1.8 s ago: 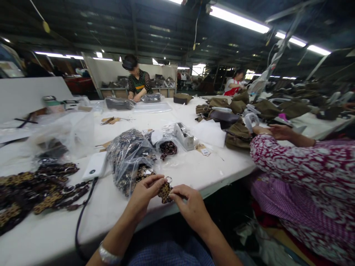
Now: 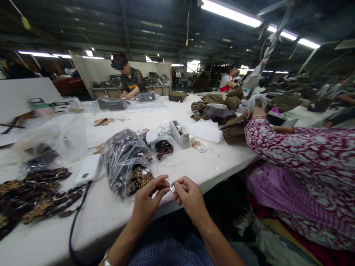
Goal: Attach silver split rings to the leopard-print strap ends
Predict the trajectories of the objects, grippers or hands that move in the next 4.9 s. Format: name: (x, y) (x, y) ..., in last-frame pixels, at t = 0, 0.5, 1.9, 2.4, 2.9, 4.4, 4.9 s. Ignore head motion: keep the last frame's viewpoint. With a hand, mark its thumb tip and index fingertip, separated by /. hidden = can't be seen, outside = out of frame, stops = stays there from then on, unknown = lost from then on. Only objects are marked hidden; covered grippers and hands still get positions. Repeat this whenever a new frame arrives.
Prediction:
leopard-print flower charm: (168, 192) (169, 192) (167, 195) hidden hidden (170, 180) (166, 186)
silver split ring: (173, 188) (174, 187) (172, 191) hidden hidden (171, 174) (170, 185)
left hand: (168, 189)/(168, 178) (170, 186)/(168, 177) (170, 191)/(173, 189) (156, 189)/(161, 182) (162, 182)/(164, 178) (168, 179)/(169, 175) (169, 186)/(168, 180)

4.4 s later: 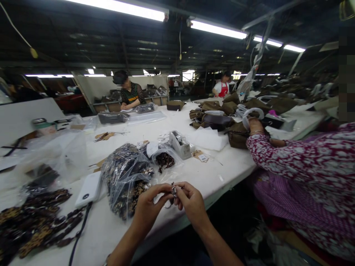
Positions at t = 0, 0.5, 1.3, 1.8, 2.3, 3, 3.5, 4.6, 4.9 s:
leopard-print flower charm: (173, 197) (169, 204) (142, 199) hidden hidden hidden hidden hidden hidden
silver split ring: (174, 191) (174, 203) (141, 189) hidden hidden hidden hidden hidden hidden
leopard-print flower charm: hidden hidden hidden hidden hidden (149, 192) (151, 198) (169, 195) (161, 201)
silver split ring: (167, 204) (167, 204) (167, 204) (167, 204) (167, 204) (167, 204) (165, 212) (175, 205) (172, 202)
left hand: (171, 196)/(172, 192) (173, 204)/(172, 197) (139, 191)/(136, 186) unknown
right hand: (176, 186)/(174, 188) (173, 198)/(172, 201) (173, 200)/(173, 183) (173, 198)/(169, 196) (169, 203)/(167, 200) (169, 204)/(167, 202) (167, 208)/(164, 209) (172, 198)/(170, 196) (174, 197)/(174, 197)

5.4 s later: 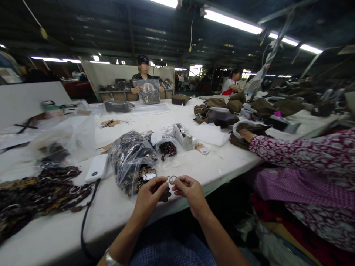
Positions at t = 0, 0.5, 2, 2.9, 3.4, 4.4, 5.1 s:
leopard-print flower charm: (165, 194) (164, 196) (170, 190) (176, 195) (178, 190) (182, 177) (176, 186)
silver split ring: (173, 180) (171, 182) (175, 183) (176, 183) (177, 178) (186, 173) (181, 175)
short dark brown strap: hidden hidden hidden hidden hidden (165, 155) (175, 184)
left hand: (168, 184)/(168, 180) (169, 183)/(169, 182) (170, 186)/(171, 184) (171, 188)/(173, 186) (175, 180)/(173, 177) (163, 158)/(165, 156) (175, 180)/(178, 179)
right hand: (174, 180)/(174, 182) (180, 175)/(175, 181) (177, 181)/(174, 179) (177, 178)/(174, 180) (181, 176)/(178, 178) (186, 172)/(184, 173) (182, 171)/(180, 172)

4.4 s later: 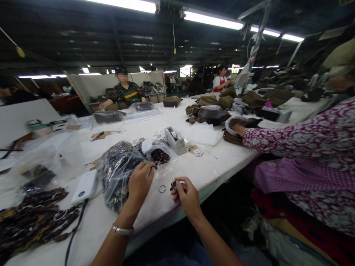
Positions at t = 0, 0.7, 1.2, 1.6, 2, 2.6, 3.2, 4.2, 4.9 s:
leopard-print flower charm: (174, 187) (165, 199) (164, 203) (161, 206) (148, 193) hidden hidden hidden hidden
silver split ring: (175, 183) (168, 187) (166, 191) (164, 194) (139, 193) hidden hidden hidden hidden
leopard-print flower charm: hidden hidden hidden hidden hidden hidden hidden (159, 182) (141, 206)
short dark brown strap: (155, 165) (164, 197) (163, 203) (160, 208) (152, 193) hidden hidden hidden hidden
left hand: (152, 169)/(155, 166) (164, 193)/(167, 191) (163, 195)/(165, 193) (163, 196)/(162, 194) (139, 195)/(139, 188) unknown
right hand: (177, 181)/(175, 182) (170, 182)/(169, 183) (166, 188)/(166, 190) (165, 194)/(166, 192) (159, 200)/(161, 182) (166, 190)/(162, 188) (165, 189)/(163, 190) (162, 187)/(160, 185) (168, 187)/(165, 185)

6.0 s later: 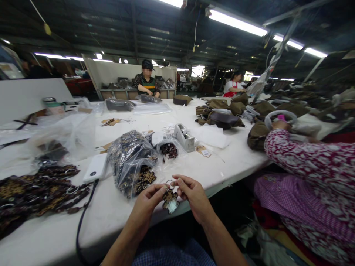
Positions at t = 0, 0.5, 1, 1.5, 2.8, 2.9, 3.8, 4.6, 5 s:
silver split ring: (170, 184) (173, 186) (174, 184) (174, 193) (171, 189) (173, 190) (176, 190) (177, 193) (181, 187)
leopard-print flower charm: (170, 201) (175, 204) (175, 202) (168, 178) (173, 199) (172, 198) (172, 200) (183, 197) (177, 189)
left hand: (167, 188)/(170, 190) (170, 191)/(173, 193) (177, 188)/(177, 190) (167, 170)/(169, 169) (170, 196)/(172, 196) (170, 196)/(171, 197) (168, 196)/(171, 196) (171, 193)/(169, 193) (176, 177)/(176, 175)
right hand: (178, 180)/(173, 177) (177, 183)/(168, 182) (178, 177)/(173, 182) (185, 162)/(173, 162) (175, 189)/(171, 191) (174, 191)/(171, 188) (178, 188)/(174, 185) (178, 190)/(176, 188) (182, 188)/(178, 185)

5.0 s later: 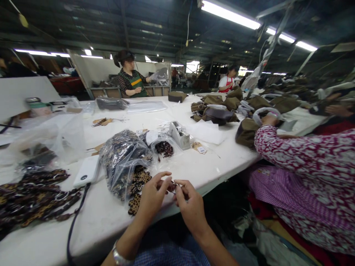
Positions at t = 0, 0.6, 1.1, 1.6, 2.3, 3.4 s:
silver split ring: (175, 187) (182, 185) (177, 180) (174, 186) (164, 186) hidden
leopard-print flower charm: (172, 188) (178, 186) (177, 191) (175, 196) (167, 191) hidden
short dark brown strap: hidden (163, 155) (171, 193) (169, 201) (168, 192) hidden
left hand: (170, 177)/(171, 175) (162, 158)/(165, 155) (168, 183)/(169, 181) (168, 188)/(171, 185) (162, 191)/(162, 181) (147, 178)/(149, 176)
right hand: (177, 187)/(173, 184) (184, 183)/(180, 180) (181, 177)/(178, 175) (176, 182)/(173, 181) (169, 197)/(168, 183) (171, 185)/(168, 182)

